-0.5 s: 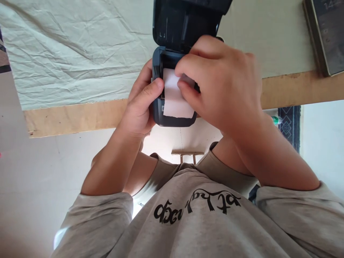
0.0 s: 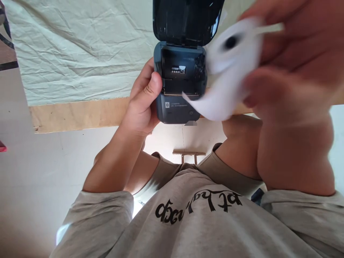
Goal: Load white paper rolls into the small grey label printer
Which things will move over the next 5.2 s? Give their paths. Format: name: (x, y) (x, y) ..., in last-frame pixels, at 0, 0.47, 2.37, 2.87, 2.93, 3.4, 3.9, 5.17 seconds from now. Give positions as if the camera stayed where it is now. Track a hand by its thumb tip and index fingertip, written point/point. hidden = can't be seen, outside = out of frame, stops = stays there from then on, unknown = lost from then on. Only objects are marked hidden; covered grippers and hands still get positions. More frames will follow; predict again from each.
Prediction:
thick white paper roll with narrow core: (231, 64) (304, 12) (263, 30) (263, 30) (263, 30) (263, 30) (263, 30) hidden
thin white paper roll with wide core: hidden (221, 53) (225, 75) (254, 68) (259, 70) (235, 79) (230, 81) hidden
right hand: (241, 54)/(229, 33) (258, 41)/(279, 16) (232, 86)/(229, 58) (244, 86)/(246, 61) (246, 88)/(245, 64) (219, 95)/(228, 78) (220, 91)/(223, 73) unknown

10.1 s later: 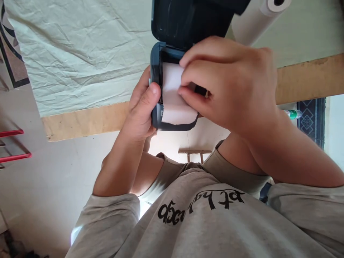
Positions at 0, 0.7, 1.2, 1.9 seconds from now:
thin white paper roll with wide core: (176, 87) (191, 85) (261, 77) (321, 1)
left hand: (146, 69)/(166, 58) (145, 58)/(178, 77) (148, 67)/(171, 77) (133, 65)/(172, 73)
right hand: (184, 83)/(186, 87) (203, 94)/(189, 70) (228, 95)/(241, 89) (290, 42)/outside

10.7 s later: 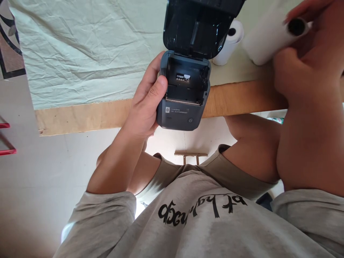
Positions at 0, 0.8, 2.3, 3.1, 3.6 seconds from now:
small grey label printer: (185, 77) (184, 78) (180, 85) (180, 74) (182, 77)
thin white paper roll with wide core: (274, 37) hidden (194, 67) (181, 92) (183, 96)
left hand: (161, 72)/(180, 57) (156, 77)/(176, 54) (155, 81)/(172, 57) (171, 108)/(167, 54) (175, 108)/(169, 54)

